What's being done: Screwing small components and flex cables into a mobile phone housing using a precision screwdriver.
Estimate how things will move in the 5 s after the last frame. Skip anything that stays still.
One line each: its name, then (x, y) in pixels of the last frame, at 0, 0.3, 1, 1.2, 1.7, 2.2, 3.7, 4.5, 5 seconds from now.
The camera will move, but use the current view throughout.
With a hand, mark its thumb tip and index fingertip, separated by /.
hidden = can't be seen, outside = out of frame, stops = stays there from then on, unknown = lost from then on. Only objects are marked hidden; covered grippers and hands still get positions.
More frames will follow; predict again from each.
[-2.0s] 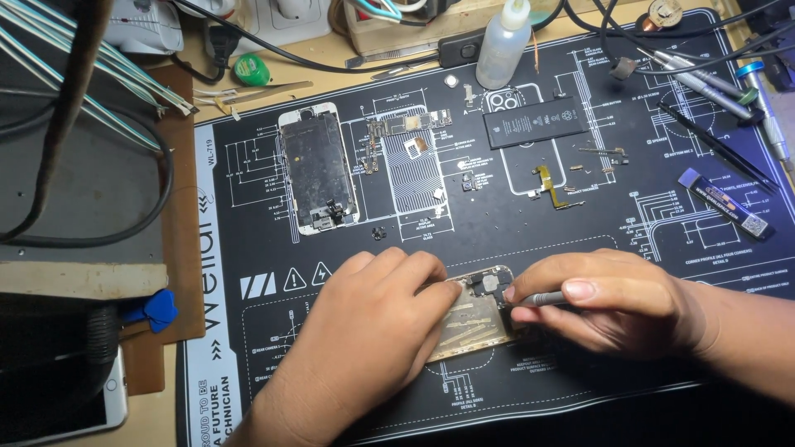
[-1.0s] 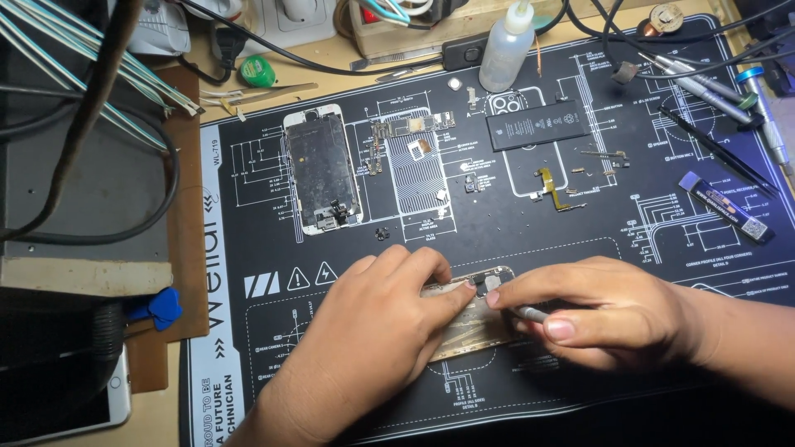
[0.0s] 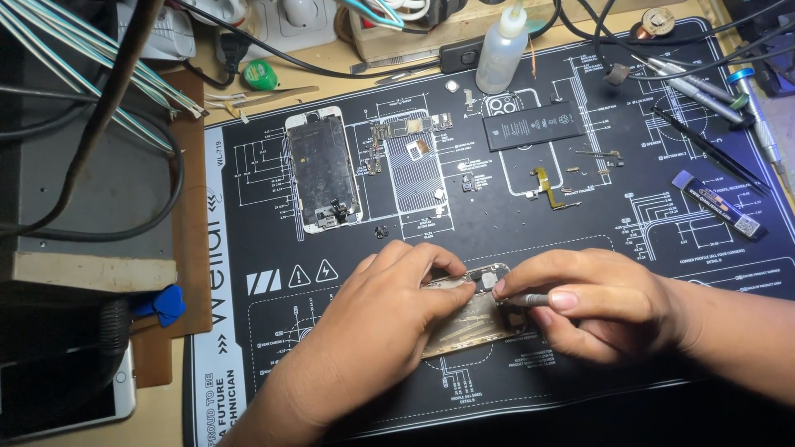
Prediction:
red-capped precision screwdriver: (532, 300) (531, 288) (577, 216) (543, 248) (543, 249) (533, 252) (532, 239) (537, 282) (534, 299)
right hand: (537, 322)/(553, 303) (536, 312)/(556, 282) (559, 250)/(638, 128) (535, 281)/(574, 206) (536, 281)/(567, 208) (531, 279)/(555, 209) (536, 270)/(548, 190) (531, 299)/(561, 267) (544, 311)/(555, 301)

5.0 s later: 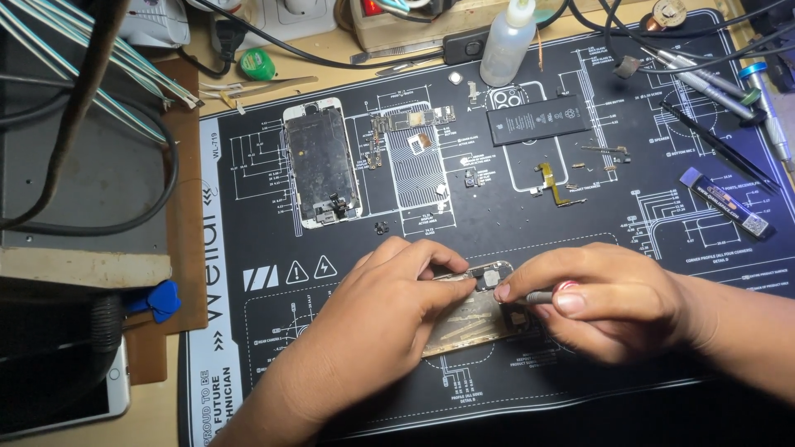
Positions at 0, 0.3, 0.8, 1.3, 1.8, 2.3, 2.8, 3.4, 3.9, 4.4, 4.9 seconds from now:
red-capped precision screwdriver: (539, 298) (538, 299) (536, 300) (537, 291) (561, 265) (544, 274) (564, 231) (541, 278) (550, 274) (594, 205) (566, 204)
small black speaker module: (492, 278) (492, 278) (492, 278) (492, 278) (492, 278) (492, 278) (492, 278) (501, 290) (506, 293) (530, 232) (514, 222)
left hand: (448, 308)/(477, 294) (450, 310)/(478, 293) (438, 310)/(478, 294) (443, 291)/(475, 287) (441, 291)/(475, 288) (443, 293)/(478, 287) (449, 296)/(482, 289) (460, 294)/(483, 294) (454, 299)/(484, 294) stops
right hand: (549, 310)/(562, 301) (543, 310)/(557, 308) (531, 317)/(556, 299) (523, 309)/(558, 281) (550, 290)/(608, 230) (540, 300)/(571, 238) (555, 263)/(605, 136) (530, 284)/(499, 271) (531, 290)/(513, 293) (552, 229)/(538, 227) (533, 219)/(533, 225)

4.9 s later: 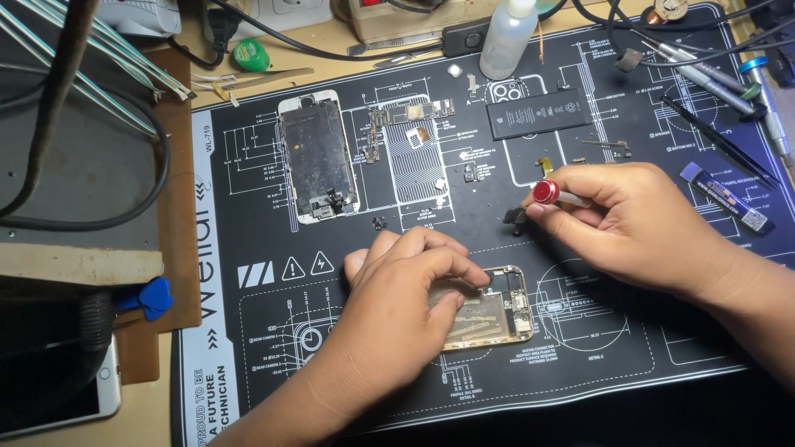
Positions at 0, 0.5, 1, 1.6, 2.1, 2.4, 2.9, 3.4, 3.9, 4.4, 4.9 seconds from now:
red-capped precision screwdriver: (566, 199) (563, 190) (588, 176) (589, 175) (652, 148) (683, 192) (597, 263) (563, 280) (552, 294) (541, 290) (540, 291)
small black speaker module: (515, 217) (509, 210) (544, 207) stops
left hand: (451, 295)/(485, 288) (449, 296)/(485, 288) (450, 297)/(484, 288) (453, 296)/(484, 286) (463, 300)/(472, 280) (482, 370)/(482, 261) (466, 358)/(469, 271) stops
right hand: (534, 214)/(533, 220) (528, 203)/(526, 211) (563, 199)/(577, 218) (554, 200)/(551, 198) (646, 158)/(609, 183) (712, 168)/(651, 182) (568, 286)/(631, 215) (549, 291)/(601, 259) (542, 307)/(564, 287) (543, 303)/(562, 292) (554, 301)/(561, 288)

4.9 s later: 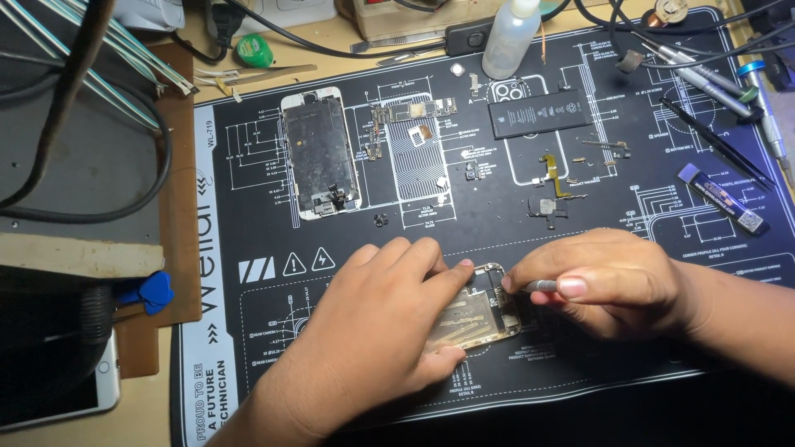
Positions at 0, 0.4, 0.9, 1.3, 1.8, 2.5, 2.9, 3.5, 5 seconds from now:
red-capped precision screwdriver: (539, 287) (543, 303) (548, 291) (543, 298) (550, 287) (562, 278) (553, 277) (587, 219) (592, 237)
right hand: (552, 297)/(560, 283) (563, 324)/(511, 291) (545, 327)/(575, 293) (556, 316)/(529, 291) (542, 299)/(579, 282) (552, 292)/(603, 257) (541, 292)/(583, 261) (550, 241)/(566, 185) (558, 243)/(536, 228)

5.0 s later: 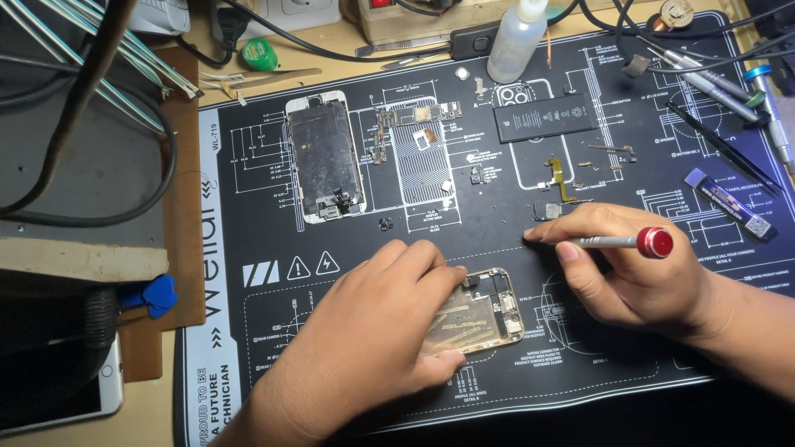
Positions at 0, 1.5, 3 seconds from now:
red-capped precision screwdriver: (599, 242) (563, 322) (568, 353)
right hand: (564, 248)/(541, 232) (567, 330)/(533, 312) (597, 384)/(527, 334)

